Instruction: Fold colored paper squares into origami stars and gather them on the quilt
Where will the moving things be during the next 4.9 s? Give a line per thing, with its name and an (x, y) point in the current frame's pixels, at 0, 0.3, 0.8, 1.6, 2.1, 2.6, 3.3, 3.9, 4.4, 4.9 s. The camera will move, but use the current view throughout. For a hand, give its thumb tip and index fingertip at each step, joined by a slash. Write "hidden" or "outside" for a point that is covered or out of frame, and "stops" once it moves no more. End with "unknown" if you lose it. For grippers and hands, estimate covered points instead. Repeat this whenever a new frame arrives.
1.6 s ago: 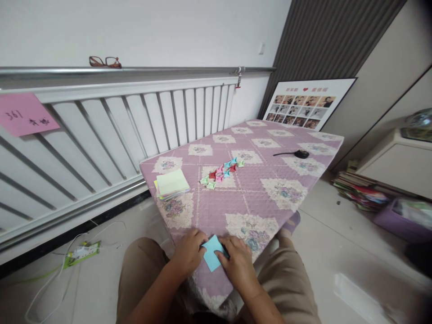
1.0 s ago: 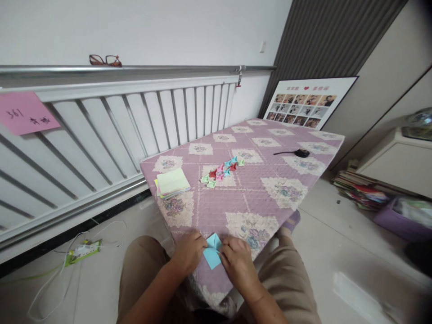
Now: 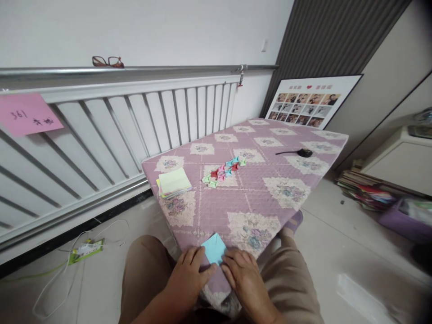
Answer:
left hand: (206, 275)/(216, 264) (203, 275)/(216, 261) (204, 275)/(216, 262) (202, 272)/(213, 257) (204, 276)/(216, 262) (204, 278)/(214, 263) (212, 255)/(209, 239) (208, 250)/(208, 247) (206, 245)/(210, 243) (206, 256)/(207, 259)
right hand: (223, 263)/(220, 260) (221, 251)/(223, 248) (224, 251)/(223, 246) (223, 259)/(218, 258) (232, 261)/(226, 254) (220, 253)/(223, 251) (221, 252)/(221, 237) (222, 252)/(218, 231) (220, 245)/(217, 247) (217, 256)/(216, 259)

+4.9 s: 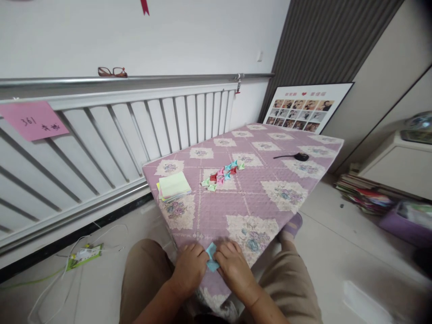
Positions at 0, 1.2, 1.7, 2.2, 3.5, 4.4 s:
light blue origami paper: (212, 257) (214, 253) (213, 249) (209, 254) (211, 249) (214, 233)
left hand: (205, 259)/(207, 262) (206, 252)/(201, 256) (204, 251)/(200, 256) (202, 253)/(204, 253) (207, 252)/(209, 252) (213, 240)/(213, 240)
right hand: (217, 258)/(215, 261) (224, 249)/(225, 252) (212, 271)/(207, 257) (216, 277)/(208, 249) (214, 256)/(210, 249) (216, 234)/(217, 247)

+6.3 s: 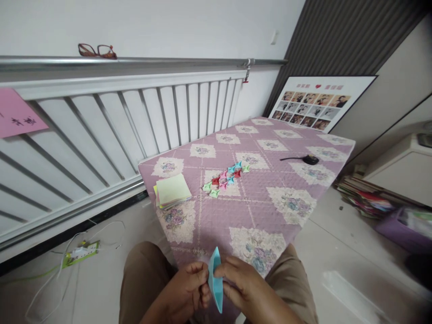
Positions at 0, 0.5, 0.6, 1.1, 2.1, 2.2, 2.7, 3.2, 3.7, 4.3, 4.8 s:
light blue origami paper: (215, 279) (218, 273) (218, 273) (217, 278) (217, 280) (217, 280) (217, 275) (214, 260) (214, 255) (212, 257) (201, 251)
left hand: (208, 269)/(207, 280) (210, 269)/(212, 280) (208, 263)/(210, 264) (214, 281)/(212, 278) (217, 283)/(220, 282) (217, 282)/(221, 282) (217, 276)/(223, 278) (214, 265)/(211, 266) (213, 261)/(212, 248) (208, 261)/(209, 264) (208, 258)/(208, 261)
right hand: (219, 283)/(211, 286) (221, 278)/(221, 285) (222, 279)/(222, 285) (222, 282)/(226, 287) (220, 302)/(217, 301) (219, 299)/(216, 300) (220, 287)/(216, 291) (213, 267)/(216, 269) (215, 260)/(216, 262) (219, 263)/(215, 262) (222, 249)/(221, 245)

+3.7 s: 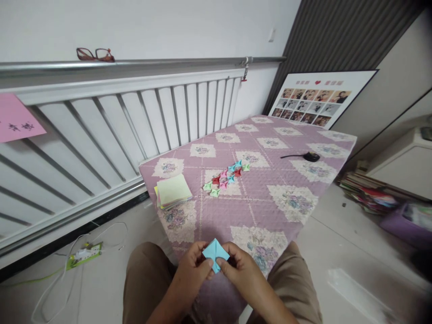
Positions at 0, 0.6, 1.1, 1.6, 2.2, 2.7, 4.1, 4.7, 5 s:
light blue origami paper: (215, 254) (213, 256) (202, 250) (205, 254) (210, 265) (204, 254) (211, 268) (211, 264) (210, 262)
left hand: (214, 260)/(213, 247) (209, 260)/(210, 263) (209, 257)/(209, 261) (208, 268)/(215, 265) (207, 274)/(215, 262) (207, 268)/(212, 269) (206, 263)/(214, 273) (211, 273)/(213, 269) (209, 273)/(210, 270)
right hand: (216, 259)/(217, 261) (220, 262)/(216, 261) (223, 248)/(222, 244) (215, 255)/(216, 261) (216, 253)/(217, 258) (224, 246)/(222, 247) (219, 265)/(222, 269) stops

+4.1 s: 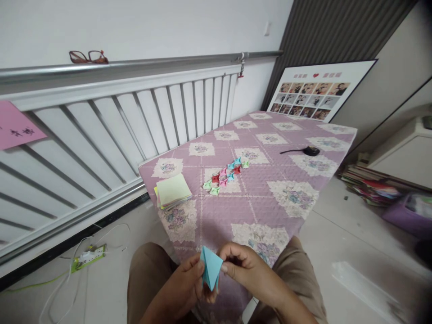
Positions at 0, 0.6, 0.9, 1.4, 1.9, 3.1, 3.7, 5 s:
light blue origami paper: (211, 266) (211, 262) (211, 261) (213, 256) stops
left hand: (205, 261)/(215, 271) (212, 272)/(214, 268) (210, 271)/(211, 269) (210, 259)/(211, 256) (208, 257)/(207, 254) (217, 290)/(218, 266) (217, 290)/(216, 263) (206, 255)/(208, 254)
right hand: (218, 263)/(222, 267) (220, 263)/(221, 266) (220, 264)/(221, 267) (218, 259)/(221, 262) (221, 257)/(219, 259) (215, 240)/(219, 238) (207, 239)/(212, 220) (220, 256)/(219, 256)

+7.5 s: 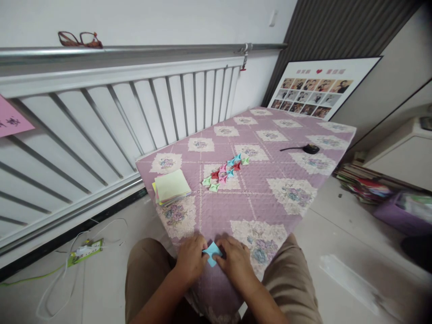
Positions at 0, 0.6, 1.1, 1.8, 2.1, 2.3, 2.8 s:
left hand: (203, 255)/(206, 250) (205, 251)/(209, 253) (207, 260)/(207, 262) (206, 254)/(205, 258) (204, 254)/(204, 256) (205, 255)/(211, 250) (209, 260)/(216, 251)
right hand: (220, 255)/(217, 248) (219, 251)/(216, 254) (216, 260)/(216, 262) (218, 249)/(222, 257) (218, 248)/(223, 257) (219, 247)/(222, 255) (220, 262)/(214, 255)

